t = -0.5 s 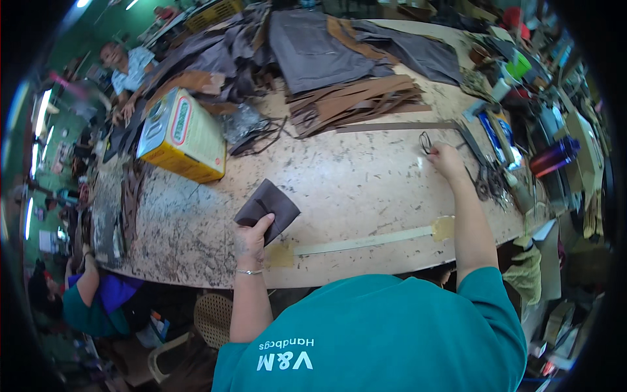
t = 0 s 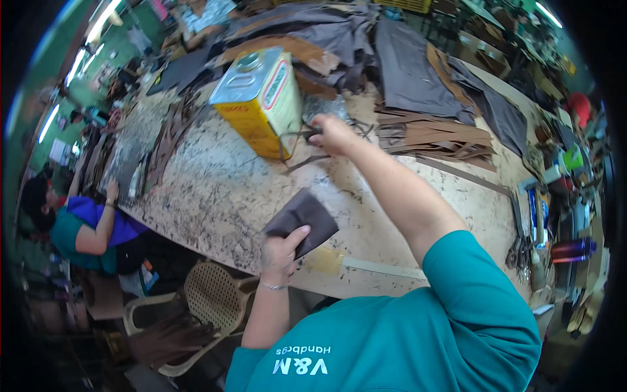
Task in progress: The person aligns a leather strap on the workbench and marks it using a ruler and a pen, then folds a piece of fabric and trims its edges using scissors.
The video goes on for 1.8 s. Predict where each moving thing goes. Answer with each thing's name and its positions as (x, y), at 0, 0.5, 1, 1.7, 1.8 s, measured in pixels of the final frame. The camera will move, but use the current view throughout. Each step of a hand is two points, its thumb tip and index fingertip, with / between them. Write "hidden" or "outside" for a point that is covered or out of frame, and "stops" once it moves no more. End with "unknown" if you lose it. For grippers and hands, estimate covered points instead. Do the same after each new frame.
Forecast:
folded dark brown fabric piece: (303, 221) (391, 205) (430, 221) (464, 205) (464, 206)
large metal scissors: (518, 235) (518, 235) (521, 234) (475, 275) (475, 275)
thin dark fabric trimming: (296, 137) (323, 145) stops
left hand: (306, 227)/(298, 208) (392, 212)/(391, 197) (430, 225)/(431, 212) (462, 212)/(465, 196) (462, 215)/(465, 197)
right hand: (313, 142)/(315, 126) (505, 230)/(516, 222) (512, 246)/(514, 247) (445, 317)/(448, 300) (445, 316)/(448, 299)

